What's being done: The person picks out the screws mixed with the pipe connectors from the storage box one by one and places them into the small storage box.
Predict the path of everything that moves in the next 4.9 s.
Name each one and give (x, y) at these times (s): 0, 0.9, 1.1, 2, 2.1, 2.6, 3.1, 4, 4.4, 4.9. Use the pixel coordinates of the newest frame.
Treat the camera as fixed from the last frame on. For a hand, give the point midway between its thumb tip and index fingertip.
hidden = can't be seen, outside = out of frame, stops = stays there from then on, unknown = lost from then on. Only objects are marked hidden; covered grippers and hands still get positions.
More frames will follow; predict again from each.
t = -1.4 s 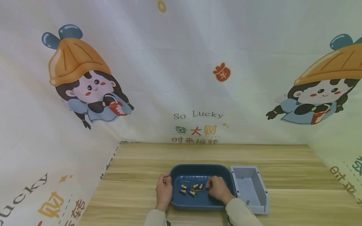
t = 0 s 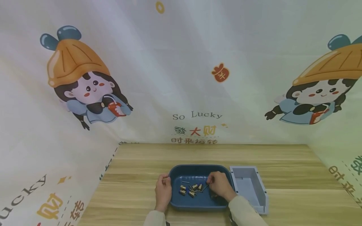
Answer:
thin dark metal screw: hidden (224, 174) (229, 173) (237, 177) (238, 178) hidden hidden hidden hidden (240, 190)
right hand: (204, 178) (219, 169) (223, 169) (230, 172) (230, 173) (231, 178) (231, 175) (216, 167) (208, 172) (203, 179)

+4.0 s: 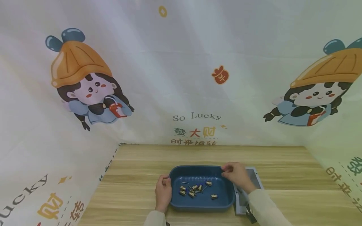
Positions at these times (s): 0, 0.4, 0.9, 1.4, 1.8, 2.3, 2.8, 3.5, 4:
thin dark metal screw: (205, 188) (205, 188) (205, 188) (205, 188) (204, 189) (205, 190) (211, 182) (224, 174) (234, 173)
right hand: (215, 168) (207, 172) (202, 179) (202, 181) (202, 183) (203, 182) (209, 176) (220, 169) (230, 169)

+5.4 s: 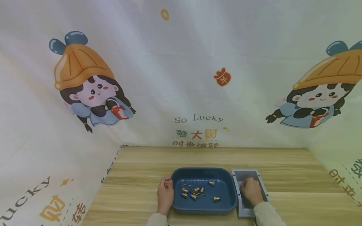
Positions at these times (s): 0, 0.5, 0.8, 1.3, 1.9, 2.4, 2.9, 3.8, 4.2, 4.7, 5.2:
thin dark metal screw: (201, 194) (201, 194) (201, 194) (201, 194) (201, 194) (201, 194) (201, 194) (201, 194) (202, 193) (210, 186) (219, 180)
right hand: (235, 182) (235, 182) (235, 179) (231, 170) (223, 167) (211, 172) (203, 181) (197, 189) (199, 187) (206, 182) (215, 177)

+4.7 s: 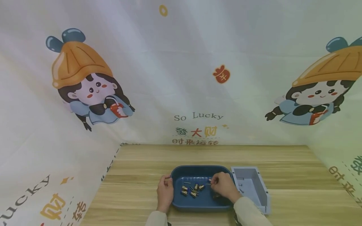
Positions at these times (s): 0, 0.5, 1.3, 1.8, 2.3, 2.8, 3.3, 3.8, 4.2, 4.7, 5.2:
thin dark metal screw: (209, 184) (219, 177) (236, 174) (240, 178) (241, 185) hidden hidden hidden hidden hidden hidden
right hand: (206, 180) (214, 174) (230, 171) (235, 175) (236, 180) (235, 182) (235, 181) (234, 173) (228, 169) (224, 169) (216, 170)

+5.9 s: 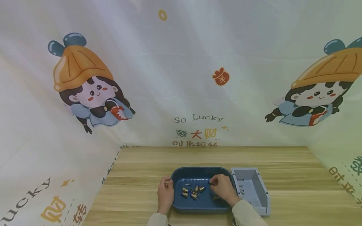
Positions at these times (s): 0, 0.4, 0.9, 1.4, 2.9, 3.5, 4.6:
thin dark metal screw: (197, 193) (197, 193) (197, 193) (198, 193) (203, 187) (213, 180) (237, 174)
right hand: (204, 180) (199, 184) (194, 187) (194, 189) (199, 181) (209, 176) (233, 172)

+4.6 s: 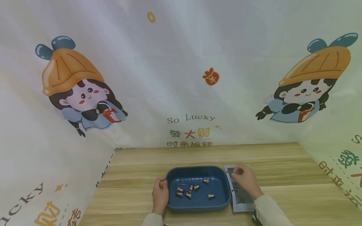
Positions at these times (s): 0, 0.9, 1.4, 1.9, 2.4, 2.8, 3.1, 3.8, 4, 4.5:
thin dark metal screw: (231, 172) (233, 182) hidden hidden hidden hidden hidden hidden hidden hidden
right hand: (226, 170) (227, 178) (226, 180) (226, 176) (219, 167) (204, 173) (194, 179) (188, 187) stops

